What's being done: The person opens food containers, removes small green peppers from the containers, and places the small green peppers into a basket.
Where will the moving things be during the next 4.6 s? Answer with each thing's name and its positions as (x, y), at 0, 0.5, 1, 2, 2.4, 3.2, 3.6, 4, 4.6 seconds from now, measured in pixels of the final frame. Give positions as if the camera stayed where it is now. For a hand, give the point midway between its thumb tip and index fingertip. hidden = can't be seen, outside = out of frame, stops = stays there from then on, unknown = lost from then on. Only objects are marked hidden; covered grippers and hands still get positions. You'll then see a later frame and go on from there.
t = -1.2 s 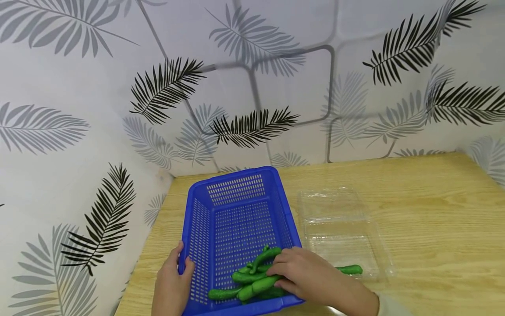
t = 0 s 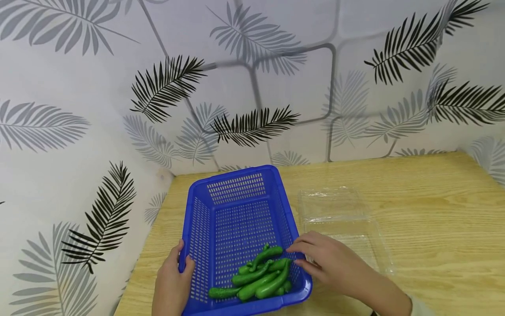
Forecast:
slender dark green pepper: (345, 269) (345, 269) (332, 273) (333, 254) (336, 255) (335, 265) (332, 260) (338, 241) (287, 269)
right hand: (290, 250) (322, 255) (329, 267) (321, 253) (320, 254) (316, 253) (313, 255) (311, 239) (272, 256)

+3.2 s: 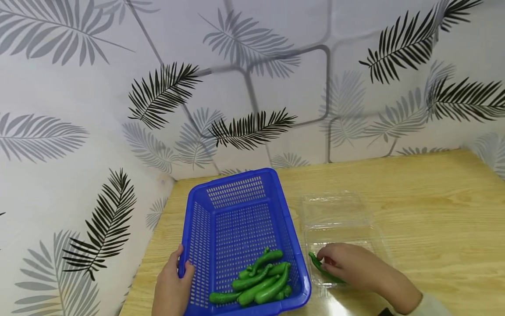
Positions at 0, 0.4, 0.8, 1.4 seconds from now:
slender dark green pepper: (324, 272) (319, 266) (319, 246) (269, 272)
right hand: (316, 255) (313, 258) (310, 242) (271, 260)

